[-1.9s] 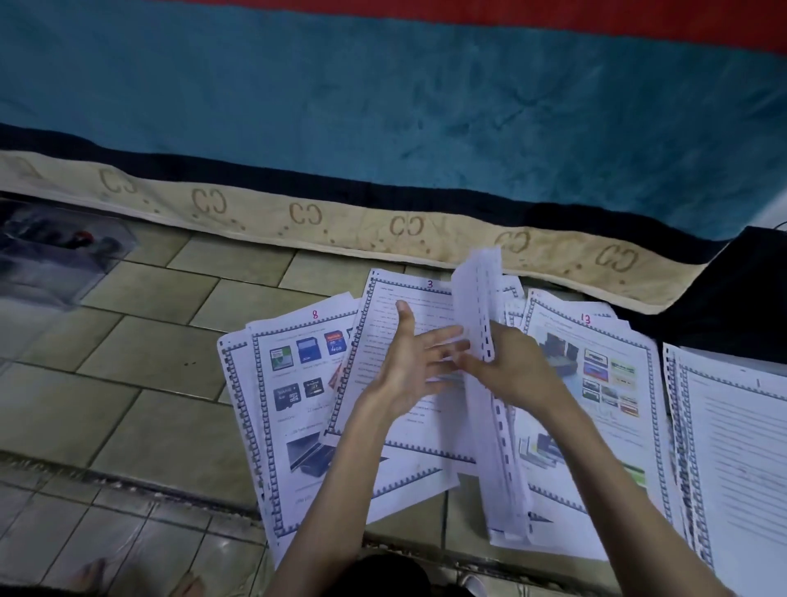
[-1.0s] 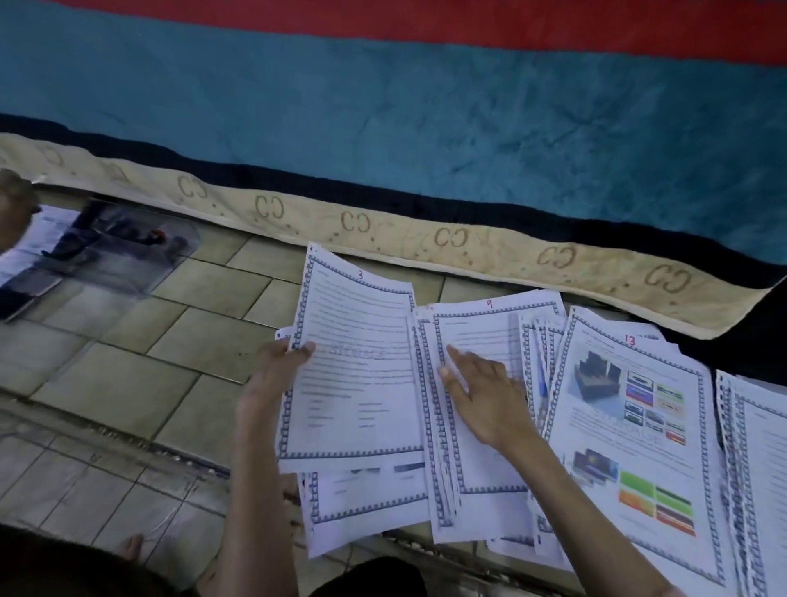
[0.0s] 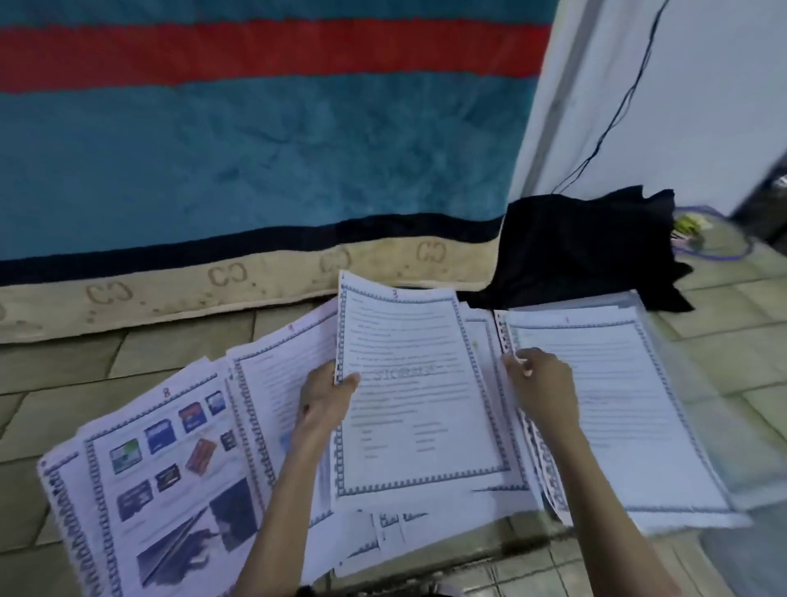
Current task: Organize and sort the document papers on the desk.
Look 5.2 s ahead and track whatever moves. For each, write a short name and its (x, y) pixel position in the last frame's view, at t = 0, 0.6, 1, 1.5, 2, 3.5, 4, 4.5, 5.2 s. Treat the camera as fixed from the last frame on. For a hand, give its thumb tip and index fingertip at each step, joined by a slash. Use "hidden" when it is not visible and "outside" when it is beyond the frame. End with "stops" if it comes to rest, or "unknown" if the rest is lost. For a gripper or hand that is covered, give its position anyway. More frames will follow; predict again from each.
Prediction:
stack of text pages topped by page 1: (609, 412) (583, 406) (444, 418) (521, 401) (603, 420) stops
text page numbered 3: (408, 384) (424, 401) hidden hidden hidden hidden hidden hidden hidden
page 4 with hard drive picture: hidden hidden hidden hidden hidden hidden (280, 468) (280, 468) (294, 440)
page 13 with colorful card pictures: (492, 400) hidden hidden hidden (458, 423) (460, 398) (470, 407) (495, 401) (495, 401)
page 12 with blue table: hidden hidden hidden hidden (366, 424) (317, 446) (309, 447) (320, 440) (318, 395)
page 15 with blue pictures: hidden hidden hidden hidden hidden hidden (311, 433) (322, 430) (360, 410)
left hand: (356, 373)/(359, 363) (376, 383)/(379, 371) (405, 391)/(394, 372) (433, 346)/(450, 364) (404, 405)/(344, 361) (281, 405)/(284, 408) (304, 358)/(329, 371) (311, 378)/(297, 384) (224, 408)/(212, 412)
right hand: (502, 355)/(516, 367) (520, 359)/(528, 373) (436, 364)/(423, 365) (556, 372)/(549, 371) (620, 389)/(652, 378) (393, 400)/(406, 366) (332, 414)/(337, 366) (333, 414)/(349, 372) (363, 396)/(346, 345)

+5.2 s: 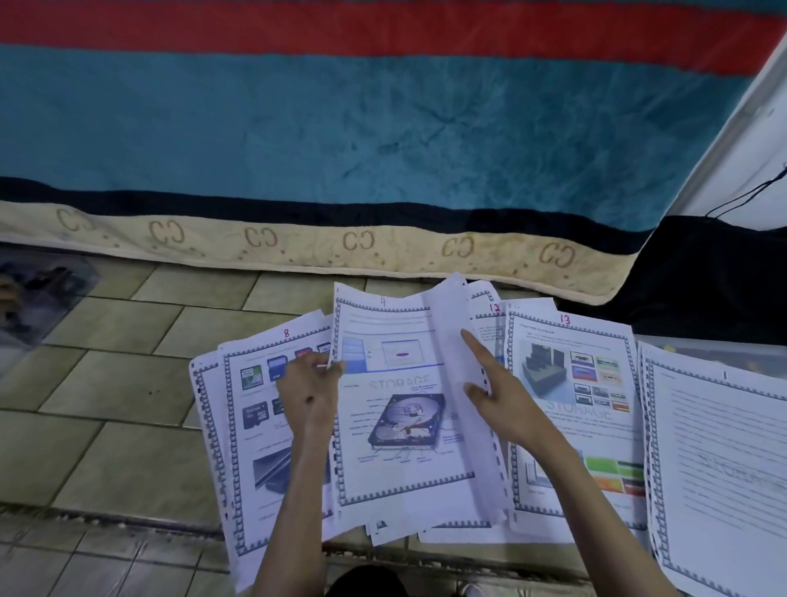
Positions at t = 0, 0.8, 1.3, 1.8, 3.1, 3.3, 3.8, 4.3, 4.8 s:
stack of text pages topped by page 1: (728, 468) (728, 468) (775, 486) (596, 441) (729, 458) (735, 461) (687, 443) stops
page 4 with hard drive picture: (400, 404) (507, 322) (542, 419) (499, 445) hidden hidden hidden hidden hidden
page 13 with colorful card pictures: (575, 418) (575, 418) (575, 418) (575, 418) (528, 411) (533, 415) (559, 416) stops
page 12 with blue table: (489, 338) (489, 338) (489, 338) (489, 338) (489, 338) (489, 338) (468, 404) (445, 394) (461, 362)
page 15 with blue pictures: (465, 394) (420, 383) (392, 377) (392, 377) (392, 377) (392, 377) (392, 377) (372, 381) (402, 367)
left hand: (339, 359)/(326, 360) (406, 236)/(412, 223) (478, 349)/(475, 348) (477, 346)/(486, 361) (505, 410)/(497, 363) (510, 414)/(502, 367) (360, 360)/(328, 346) (331, 368)/(315, 364) (331, 374)/(315, 377)
right hand: (466, 382)/(460, 329) (529, 378)/(530, 395) (672, 436)/(669, 435) (507, 390)/(523, 413) outside (754, 417)/outside (419, 417)/(418, 381) (415, 400)/(414, 375) (382, 397)/(397, 390)

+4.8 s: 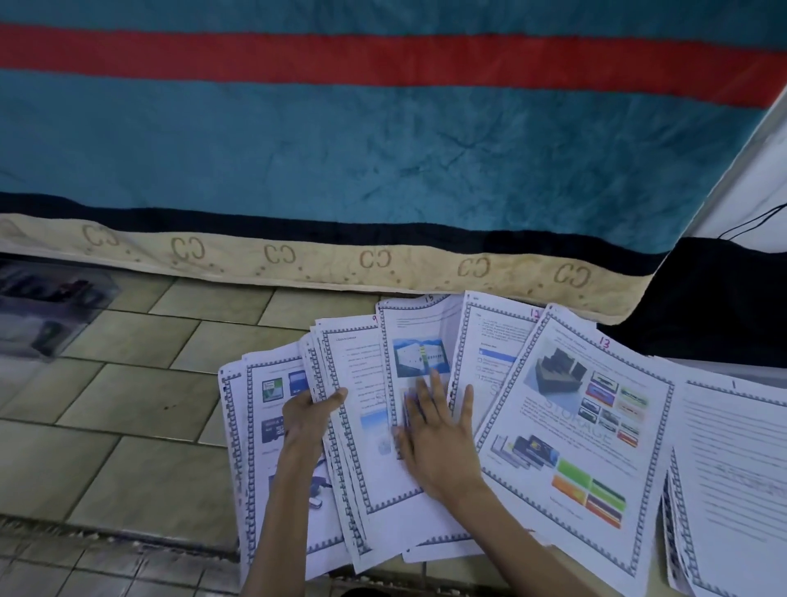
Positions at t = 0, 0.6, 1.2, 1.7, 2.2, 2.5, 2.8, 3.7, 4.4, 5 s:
text page numbered 5: hidden hidden hidden hidden hidden hidden (336, 454) (328, 437) (306, 410) hidden
page 15 with blue pictures: (422, 388) (420, 388) (419, 388) (441, 339) (441, 339) (441, 339) (441, 339) (441, 339) (420, 394) (429, 390)
page 9 with text and blue picture: (371, 418) (371, 411) (376, 414) (442, 395) (429, 392) (436, 393) (423, 400) (368, 386) hidden hidden
text page numbered 6: hidden hidden hidden (383, 416) (419, 393) (420, 399) (414, 403) (364, 399) hidden hidden
text page numbered 11: hidden hidden hidden hidden (365, 434) (366, 431) (377, 417) (360, 414) hidden hidden
left hand: (346, 392)/(329, 394) (311, 388)/(276, 377) (348, 345)/(346, 378) (331, 357)/(321, 379) (355, 336)/(405, 358) (330, 381)/(304, 381) (337, 340)/(365, 356) (314, 378)/(283, 382) (289, 355)/(300, 375) (364, 216)/(373, 266)
right hand: (398, 416)/(412, 409) (370, 429)/(400, 419) (391, 401)/(391, 373) (453, 385)/(422, 349) (395, 395)/(400, 363) (420, 399)/(430, 325) (391, 381)/(394, 365) (342, 398)/(349, 344) (360, 407)/(349, 374) (366, 405)/(359, 393)

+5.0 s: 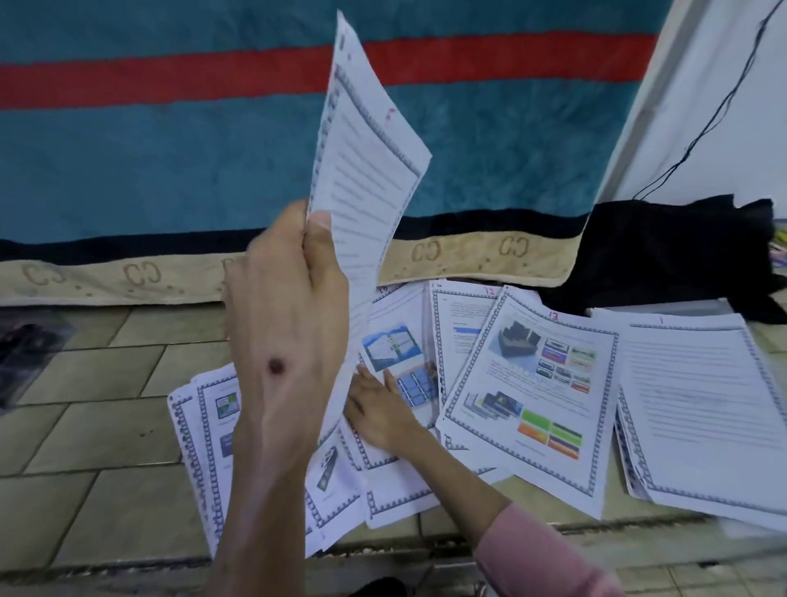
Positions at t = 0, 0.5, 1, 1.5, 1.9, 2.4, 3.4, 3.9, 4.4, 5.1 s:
stack of text pages topped by page 1: (698, 406) (698, 406) (721, 395) (711, 402) (717, 395) (668, 402) (702, 390) (599, 373) (545, 388) (530, 304)
text page numbered 5: (359, 222) (463, 254) (493, 303) (534, 362) (563, 336) (563, 336) (563, 336) (563, 336) (503, 343) hidden
page 13 with colorful card pictures: (536, 391) (541, 393) (515, 413) stops
page 15 with blue pictures: (400, 367) (394, 367) (388, 367) (384, 368) (384, 368) (384, 368) (384, 368) (384, 368) (384, 368) hidden
left hand: (306, 198)/(322, 242) (340, 200)/(355, 225) (400, 272)/(388, 279) (447, 333)/(447, 337) (489, 323)/(479, 311) (607, 377)/(601, 369) (535, 342)/(538, 331) (489, 328)/(501, 333) (424, 332)/(428, 336) (443, 290)/(441, 276)
right hand: (343, 394)/(336, 385) (473, 373)/(492, 348) (569, 356)/(573, 344) (620, 370)/(613, 370) (625, 362)/(629, 373) (689, 390)/(729, 386) (758, 389)/(720, 385) (619, 354)/(601, 359) (572, 358)/(567, 357) (539, 307)/(533, 288)

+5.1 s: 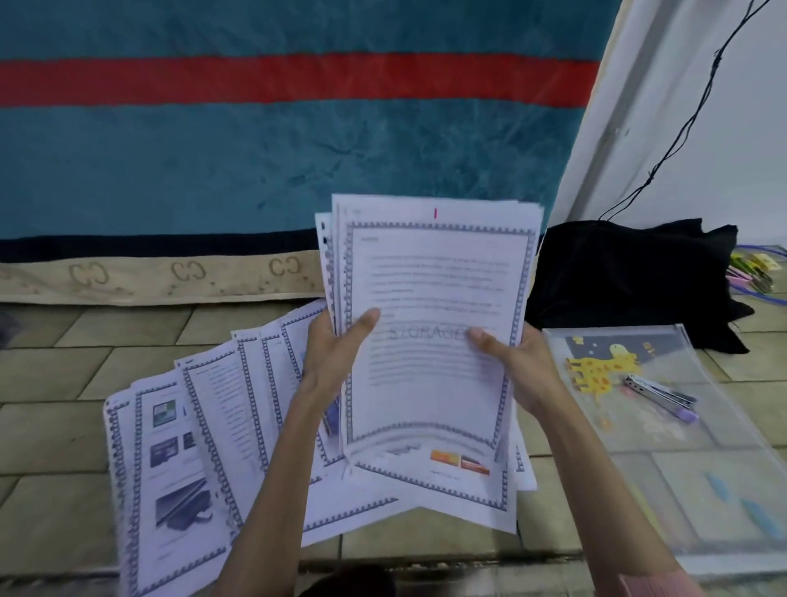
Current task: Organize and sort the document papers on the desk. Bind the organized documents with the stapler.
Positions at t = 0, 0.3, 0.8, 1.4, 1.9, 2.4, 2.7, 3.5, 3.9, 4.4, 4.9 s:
stack of text pages topped by page 1: (428, 332) (382, 312) (382, 331) (385, 330) (381, 326) (381, 326) (381, 328) (386, 357) (379, 403) (393, 405) (417, 404)
left hand: (375, 307)/(374, 293) (338, 314)/(325, 298) (345, 343)/(324, 325) (345, 350)/(328, 334) (353, 366)/(332, 351) (352, 376)/(325, 373) (351, 377)/(320, 377) (318, 289)/(281, 263) (406, 265)/(402, 282) (444, 278)/(428, 295) (477, 292)/(459, 307)
right hand: (468, 330)/(470, 309) (427, 329)/(433, 303) (409, 359)/(422, 323) (422, 352)/(430, 330) (409, 372)/(417, 351) (405, 377)/(420, 355) (408, 380)/(423, 358) (419, 403)/(427, 382) (414, 448)/(418, 420) (463, 299)/(486, 332) (487, 313)/(497, 351)

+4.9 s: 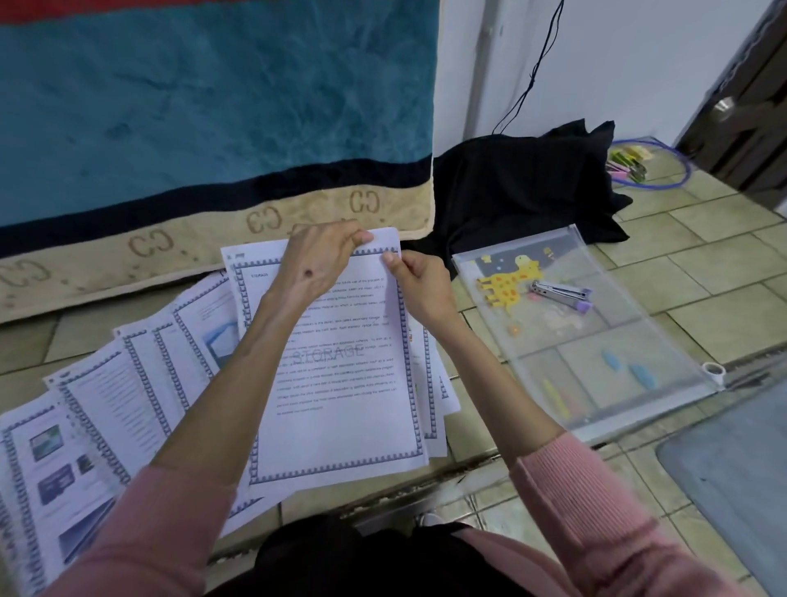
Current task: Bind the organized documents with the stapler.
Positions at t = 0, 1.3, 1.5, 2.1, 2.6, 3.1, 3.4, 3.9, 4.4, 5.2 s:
stack of text pages topped by page 1: (330, 359) (396, 335) (392, 334) (386, 337) (385, 338) (388, 337) (389, 336) (387, 338) (384, 342) (350, 319)
purple and silver stapler: (561, 294) (508, 226) (494, 221) (498, 226) (477, 214) (469, 213) (463, 208) (453, 224) (476, 214) (449, 317)
left hand: (367, 229)/(353, 250) (440, 209)/(412, 233) (431, 206)/(405, 231) (421, 205)/(395, 231) (417, 203)/(394, 230) (425, 208)/(404, 234) (425, 207)/(407, 230) (432, 231)/(415, 225) (339, 314)/(332, 303) (310, 285)/(309, 273)
right hand: (382, 250)/(401, 287) (545, 198)/(509, 216) (526, 199)/(488, 212) (544, 188)/(509, 215) (520, 172)/(468, 203) (513, 174)/(460, 201) (513, 160)/(456, 196) (509, 166)/(461, 209) (521, 167)/(476, 198) (438, 257)/(451, 250)

